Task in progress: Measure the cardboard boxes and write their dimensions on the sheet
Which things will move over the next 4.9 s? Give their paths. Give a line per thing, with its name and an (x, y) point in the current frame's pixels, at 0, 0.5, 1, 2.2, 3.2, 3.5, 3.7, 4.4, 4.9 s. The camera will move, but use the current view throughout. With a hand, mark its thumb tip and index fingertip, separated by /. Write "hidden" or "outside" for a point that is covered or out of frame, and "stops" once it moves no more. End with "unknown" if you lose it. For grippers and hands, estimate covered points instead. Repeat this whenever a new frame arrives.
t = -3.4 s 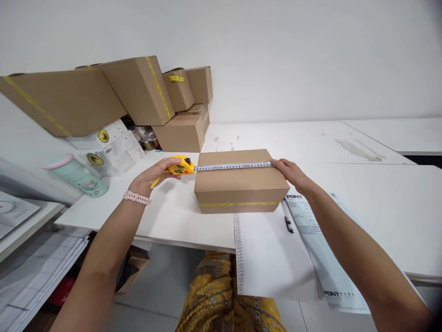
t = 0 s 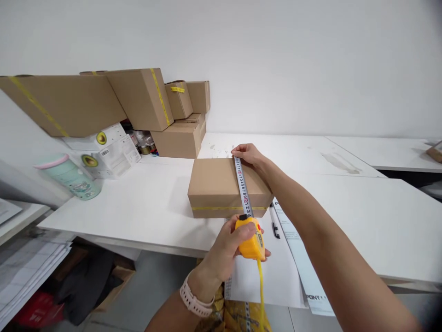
yellow tape measure: (250, 238) (251, 242) (186, 231) (218, 220) (218, 227) (218, 228) (218, 228) (206, 252) (218, 269)
small cardboard box with yellow tape: (227, 187) (227, 187) (227, 187) (225, 161) (225, 161) (225, 162) (225, 162) (227, 175) (228, 170)
left hand: (257, 227)/(255, 227) (255, 224)/(255, 225) (197, 229)/(188, 209) (224, 213)/(224, 206) (224, 225)/(224, 214) (224, 225)/(225, 215) (224, 225)/(225, 215) (210, 256)/(217, 233) (222, 293)/(223, 249)
right hand: (230, 154)/(234, 156) (229, 159)/(234, 162) (282, 145)/(270, 153) (247, 143)/(239, 135) (243, 145)/(231, 140) (242, 146)/(231, 140) (242, 146)/(231, 140) (234, 178)/(235, 166) (264, 179)/(259, 189)

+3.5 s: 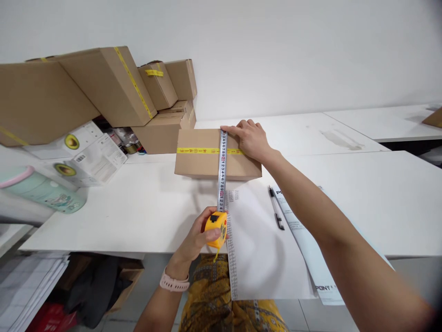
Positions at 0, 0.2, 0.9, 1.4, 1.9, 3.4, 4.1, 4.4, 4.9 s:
yellow tape measure: (216, 229) (216, 229) (206, 259) (220, 277) (200, 214) (210, 152) stops
small cardboard box with yellow tape: (218, 154) (218, 154) (221, 168) (222, 162) stops
black and clear pen: (276, 208) (276, 208) (276, 208) (276, 208) (273, 194) (259, 188) stops
left hand: (222, 230)/(223, 215) (222, 229)/(223, 215) (209, 268)/(216, 237) (227, 303)/(224, 250) (211, 231)/(191, 196) (239, 237)/(242, 217) (239, 226)/(242, 216) stops
right hand: (235, 134)/(221, 128) (235, 133)/(222, 128) (230, 172)/(229, 157) (264, 171)/(259, 182) (267, 198)/(269, 202) (237, 190)/(242, 192) (238, 192)/(246, 198) stops

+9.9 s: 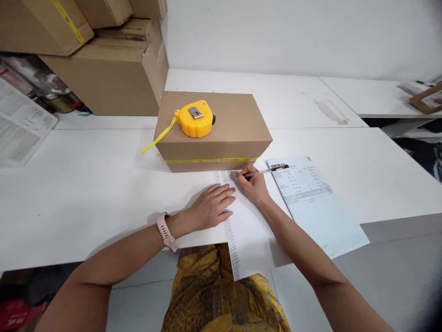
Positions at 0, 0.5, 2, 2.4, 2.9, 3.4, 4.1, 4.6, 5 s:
yellow tape measure: (196, 119) (196, 119) (188, 122) (188, 108) (199, 113) (119, 109) (133, 111) stops
black and clear pen: (262, 172) (262, 171) (248, 175) stops
left hand: (232, 212)/(234, 200) (232, 212)/(234, 200) (211, 137)/(187, 97) (205, 89)/(200, 101) (229, 75)/(224, 103) (108, 86)/(117, 102) unknown
right hand: (237, 174)/(244, 179) (238, 174)/(244, 178) (273, 168)/(270, 156) (294, 162)/(285, 151) (245, 84)/(250, 124) (261, 102)/(262, 119) (246, 105)/(249, 116) (244, 107)/(248, 118) (245, 106)/(249, 122)

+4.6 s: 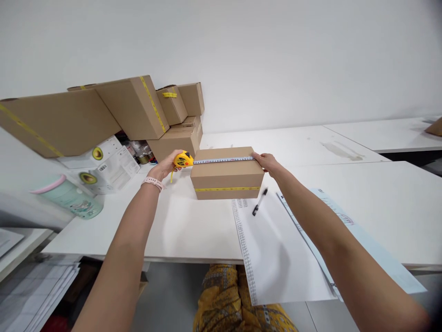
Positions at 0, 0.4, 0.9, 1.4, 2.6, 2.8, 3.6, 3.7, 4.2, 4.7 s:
yellow tape measure: (183, 160) (184, 161) (183, 164) (232, 226) (238, 203) (238, 204) (191, 202) (190, 197) (186, 161) (189, 169)
small cardboard box with yellow tape: (227, 173) (227, 173) (227, 173) (227, 173) (227, 173) (227, 173) (225, 174) (225, 173) (224, 159) (224, 160)
left hand: (184, 151)/(186, 158) (184, 151)/(187, 158) (187, 159)/(188, 164) (234, 216)/(239, 216) (240, 188)/(245, 194) (240, 188)/(246, 195) (193, 198)/(188, 193) (192, 191)/(189, 188) (187, 151)/(189, 154) (194, 163)/(189, 162)
right hand: (251, 154)/(255, 160) (252, 154)/(256, 163) (258, 144)/(258, 153) (230, 137)/(230, 148) (228, 147)/(227, 149) (228, 147)/(227, 149) (264, 160)/(257, 159) (256, 163)/(251, 158) (240, 151)/(245, 140) (242, 152)/(246, 142)

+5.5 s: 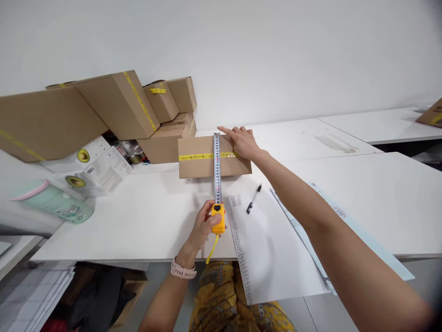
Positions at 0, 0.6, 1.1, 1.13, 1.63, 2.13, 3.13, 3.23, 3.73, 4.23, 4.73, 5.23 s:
yellow tape measure: (218, 218) (221, 217) (219, 216) (219, 216) (219, 217) (218, 218) (236, 309) (238, 309) (220, 266) (206, 159) (204, 163) (204, 163)
small cardboard box with yellow tape: (214, 157) (215, 157) (214, 156) (214, 156) (214, 156) (214, 157) (216, 171) stops
black and clear pen: (254, 199) (254, 199) (254, 199) (254, 199) (254, 199) (254, 199) (254, 199) (254, 199) (254, 199) (258, 205) (297, 204) (260, 195)
left hand: (222, 214)/(221, 206) (226, 213)/(224, 206) (224, 213)/(223, 206) (224, 213)/(223, 206) (224, 213)/(223, 207) (222, 216)/(220, 207) (244, 327)/(241, 281) (245, 323)/(239, 274) (228, 283)/(209, 234) (212, 167)/(206, 149) (239, 232)/(243, 221) (235, 240)/(243, 221)
right hand: (233, 141)/(219, 129) (226, 141)/(216, 134) (225, 140)/(216, 134) (225, 140)/(216, 134) (225, 140)/(216, 135) (229, 141)/(220, 130) (259, 186)/(250, 182) (257, 202)/(250, 200) (260, 206)/(260, 212) (259, 193)/(256, 190) (279, 198)/(277, 197) (240, 196)/(243, 199)

